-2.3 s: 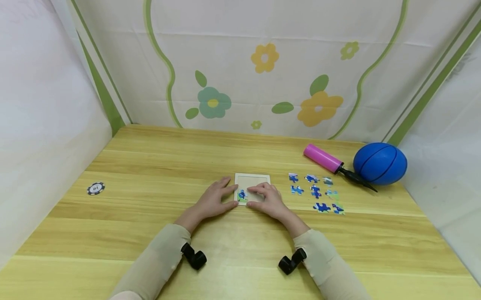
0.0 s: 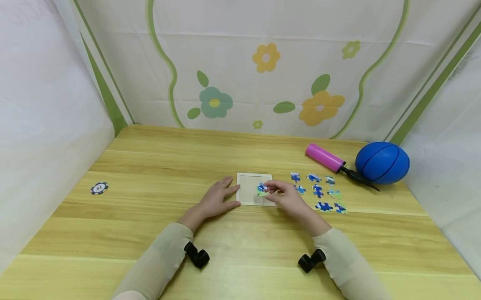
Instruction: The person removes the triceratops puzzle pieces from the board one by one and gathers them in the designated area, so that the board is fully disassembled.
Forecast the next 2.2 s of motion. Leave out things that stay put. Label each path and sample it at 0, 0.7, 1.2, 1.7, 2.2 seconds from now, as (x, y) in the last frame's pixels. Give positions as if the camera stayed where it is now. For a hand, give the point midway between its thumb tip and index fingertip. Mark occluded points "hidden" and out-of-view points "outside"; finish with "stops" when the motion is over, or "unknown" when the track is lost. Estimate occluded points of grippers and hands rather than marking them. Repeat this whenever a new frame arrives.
blue and green jigsaw puzzle piece: (262, 190) (305, 192) (304, 202) stops
right hand: (264, 191) (310, 193) (309, 203) (306, 204) (306, 205)

